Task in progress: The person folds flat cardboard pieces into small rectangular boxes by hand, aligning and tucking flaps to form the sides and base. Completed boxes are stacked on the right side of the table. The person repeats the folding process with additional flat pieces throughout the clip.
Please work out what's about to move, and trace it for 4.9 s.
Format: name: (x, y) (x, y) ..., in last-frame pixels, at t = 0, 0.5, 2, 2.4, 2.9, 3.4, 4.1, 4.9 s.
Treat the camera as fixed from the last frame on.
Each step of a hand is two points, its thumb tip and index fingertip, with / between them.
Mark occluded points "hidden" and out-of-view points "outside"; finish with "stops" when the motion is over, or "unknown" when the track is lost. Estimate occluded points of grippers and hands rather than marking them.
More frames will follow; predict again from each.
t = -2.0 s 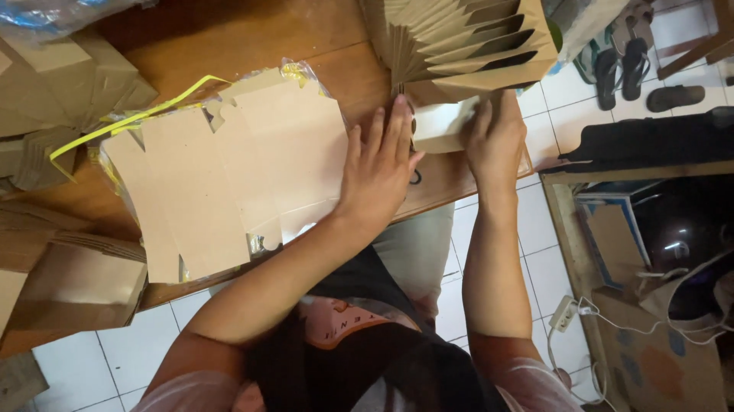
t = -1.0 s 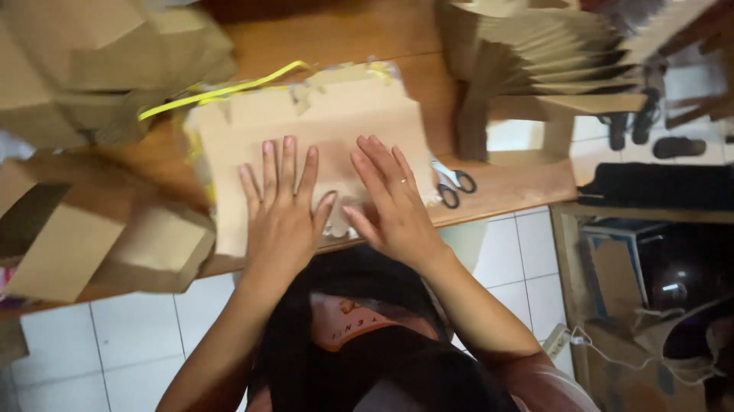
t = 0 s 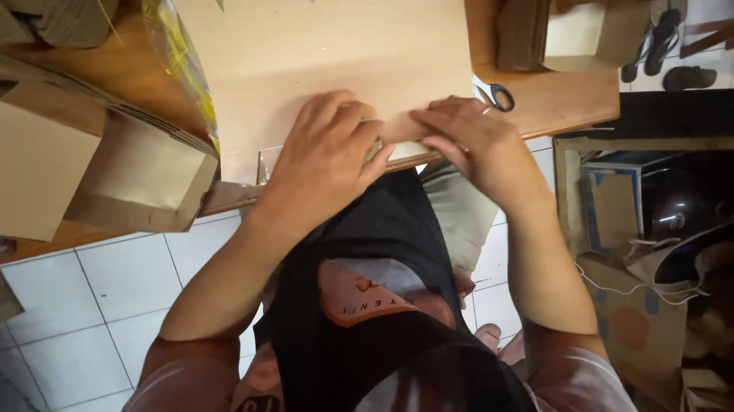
die-cut brown cardboard box blank: (333, 63) (321, 63) (324, 43) (324, 48) (324, 55) (332, 52) (329, 58) (317, 61)
left hand: (389, 149)/(372, 135) (403, 98)/(400, 53) (469, 141)/(484, 89) (414, 154)/(420, 91) (361, 163)/(347, 107) (370, 153)/(356, 108) (365, 142)/(359, 109) (279, 188)/(280, 146)
right hand: (423, 145)/(419, 112) (415, 101)/(418, 40) (483, 117)/(491, 79) (421, 117)/(421, 81) (354, 152)/(339, 96) (375, 141)/(362, 103) (354, 113)/(357, 59) (335, 166)/(302, 116)

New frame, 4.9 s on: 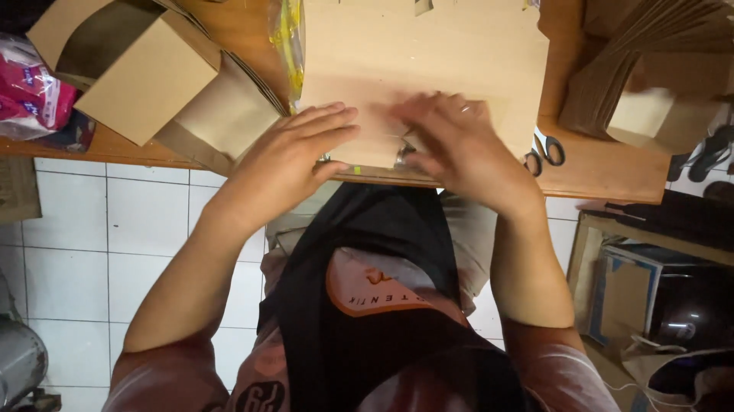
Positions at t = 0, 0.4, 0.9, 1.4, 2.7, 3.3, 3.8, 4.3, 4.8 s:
die-cut brown cardboard box blank: (419, 69) (419, 62) (415, 55) (415, 53) (424, 60) (429, 72) (434, 76) (429, 73) (417, 69)
left hand: (344, 167)/(359, 131) (345, 141)/(375, 126) (374, 120)/(351, 74) (363, 156)/(354, 107) (339, 141)/(336, 113) (332, 92)/(339, 60) (358, 61)/outside (364, 68)/(336, 45) (325, 43)/(347, 8)
right hand: (402, 163)/(391, 110) (392, 149)/(382, 117) (368, 120)/(386, 64) (368, 120)/(388, 40) (369, 141)/(368, 103) (362, 201)/(368, 138) (362, 190)/(378, 135) (360, 189)/(373, 129) (389, 68)/(384, 0)

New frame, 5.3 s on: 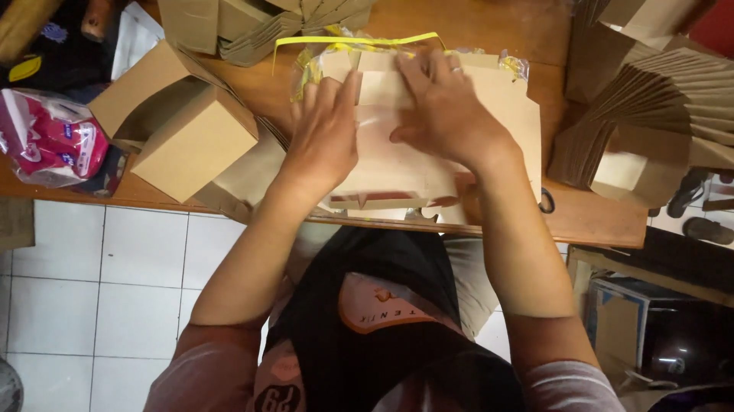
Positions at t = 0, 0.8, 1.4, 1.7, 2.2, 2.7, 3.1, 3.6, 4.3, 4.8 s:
die-cut brown cardboard box blank: (422, 137) (429, 146) (432, 150) (432, 148) (431, 151) (437, 150) (436, 151) (437, 156) stops
left hand: (335, 129)/(357, 74) (376, 132)/(380, 123) (399, 150)/(385, 103) (402, 152)/(386, 104) (407, 160)/(389, 110) (435, 165)/(428, 117) (441, 165)/(442, 105) (444, 163)/(439, 129) (467, 174)/(466, 132) (459, 162)/(455, 133)
right hand: (391, 141)/(397, 56) (383, 148)/(388, 111) (441, 124)/(453, 74) (439, 120)/(444, 74) (424, 141)/(436, 123) (488, 124)/(496, 74) (477, 123)/(489, 77) (455, 142)/(470, 126) (508, 150)/(526, 123) (521, 125)/(535, 88)

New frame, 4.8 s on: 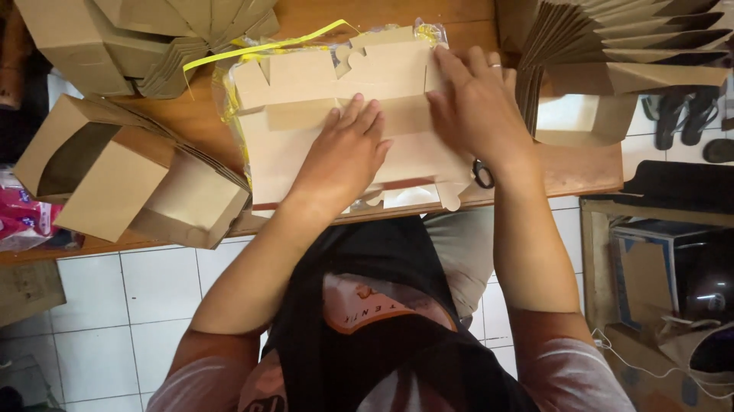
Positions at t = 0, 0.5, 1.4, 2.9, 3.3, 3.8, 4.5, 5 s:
die-cut brown cardboard box blank: (361, 147) (353, 149) (349, 149) (407, 119) (393, 114) (393, 116) (388, 106) (389, 114)
left hand: (389, 144)/(380, 116) (389, 154)/(378, 118) (391, 152)/(380, 115) (406, 265)/(402, 192) (364, 208)/(360, 189) (360, 194)/(355, 188) (404, 216)/(387, 174) (293, 184)/(318, 155)
right hand: (434, 94)/(438, 53) (435, 101)/(416, 82) (431, 127)/(447, 94) (460, 184)/(477, 148) (456, 163)/(444, 154) (434, 197)/(438, 188) (415, 179)/(477, 111) (451, 192)/(454, 197)

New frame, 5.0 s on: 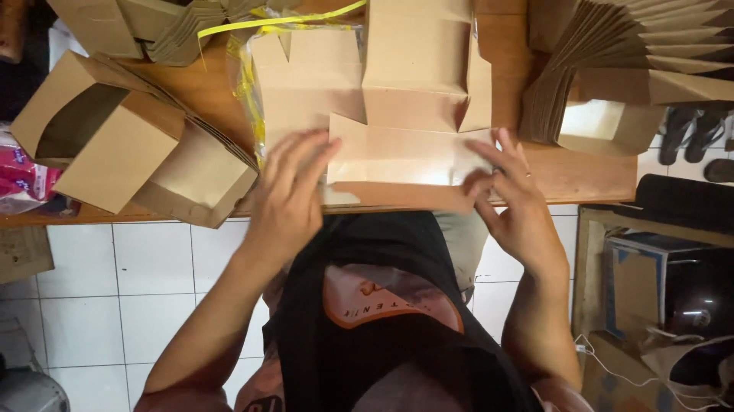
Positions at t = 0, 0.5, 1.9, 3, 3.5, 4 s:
die-cut brown cardboard box blank: (415, 105) (415, 121) (406, 111) (408, 102) (410, 127) (409, 114)
left hand: (309, 171)/(339, 143) (358, 163)/(380, 153) (358, 163)/(329, 130) (357, 156)/(313, 90) (347, 197)/(374, 154) (318, 175)/(367, 125)
right hand: (468, 192)/(472, 198) (486, 167)/(447, 138) (453, 144)/(460, 146) (462, 155)/(492, 136) (476, 204)/(447, 152) (494, 203)/(485, 117)

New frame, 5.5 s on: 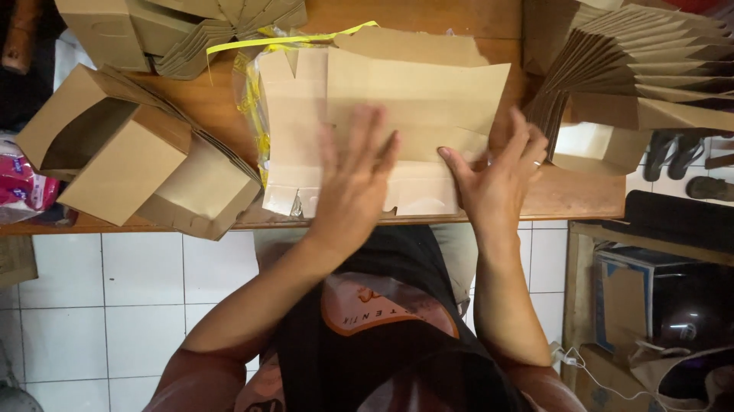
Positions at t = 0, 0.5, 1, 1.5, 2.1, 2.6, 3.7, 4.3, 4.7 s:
die-cut brown cardboard box blank: (413, 101) (411, 104) (409, 105) (432, 129) (425, 172) (406, 185) (485, 164) (510, 286) outside
left hand: (383, 168)/(399, 135) (391, 192)/(380, 145) (356, 172)/(314, 115) (356, 161)/(319, 101) (357, 166)/(325, 105) (315, 137)/(315, 124) (428, 238)/(409, 186) (450, 327)/(467, 248) outside
right hand: (444, 153)/(514, 111) (394, 187)/(424, 136) (490, 161)/(555, 123) (478, 160)/(487, 141) (460, 153)/(508, 113) (528, 126)/(530, 89) (418, 223)/(419, 197) (455, 355)/(519, 333) outside

